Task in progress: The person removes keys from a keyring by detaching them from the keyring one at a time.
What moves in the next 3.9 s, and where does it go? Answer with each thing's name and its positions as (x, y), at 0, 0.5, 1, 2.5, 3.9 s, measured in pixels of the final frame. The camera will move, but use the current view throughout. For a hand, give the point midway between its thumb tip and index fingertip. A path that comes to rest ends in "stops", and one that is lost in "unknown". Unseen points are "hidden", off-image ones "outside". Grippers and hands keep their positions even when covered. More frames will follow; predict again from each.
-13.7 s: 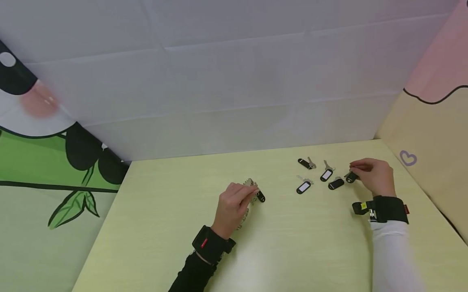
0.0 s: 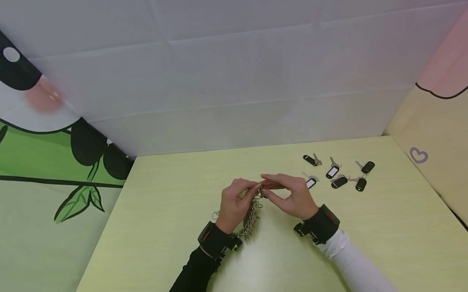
metal keyring disc with many small rings: (245, 215) (244, 214) (243, 215) (241, 210) (248, 202)
key with black tag: (263, 192) (262, 190) (264, 195) (312, 150) (310, 167)
left hand: (254, 187) (254, 187) (254, 188) (264, 198) (249, 222)
right hand: (256, 185) (255, 185) (254, 188) (308, 150) (307, 165)

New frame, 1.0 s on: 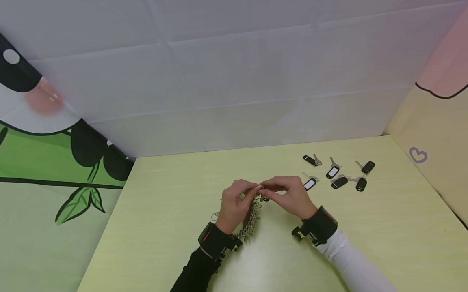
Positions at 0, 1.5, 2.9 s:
metal keyring disc with many small rings: (244, 216) (242, 210) (249, 202)
key with black tag: (265, 196) (312, 150) (310, 168)
left hand: (254, 188) (265, 198) (249, 223)
right hand: (254, 189) (309, 151) (308, 165)

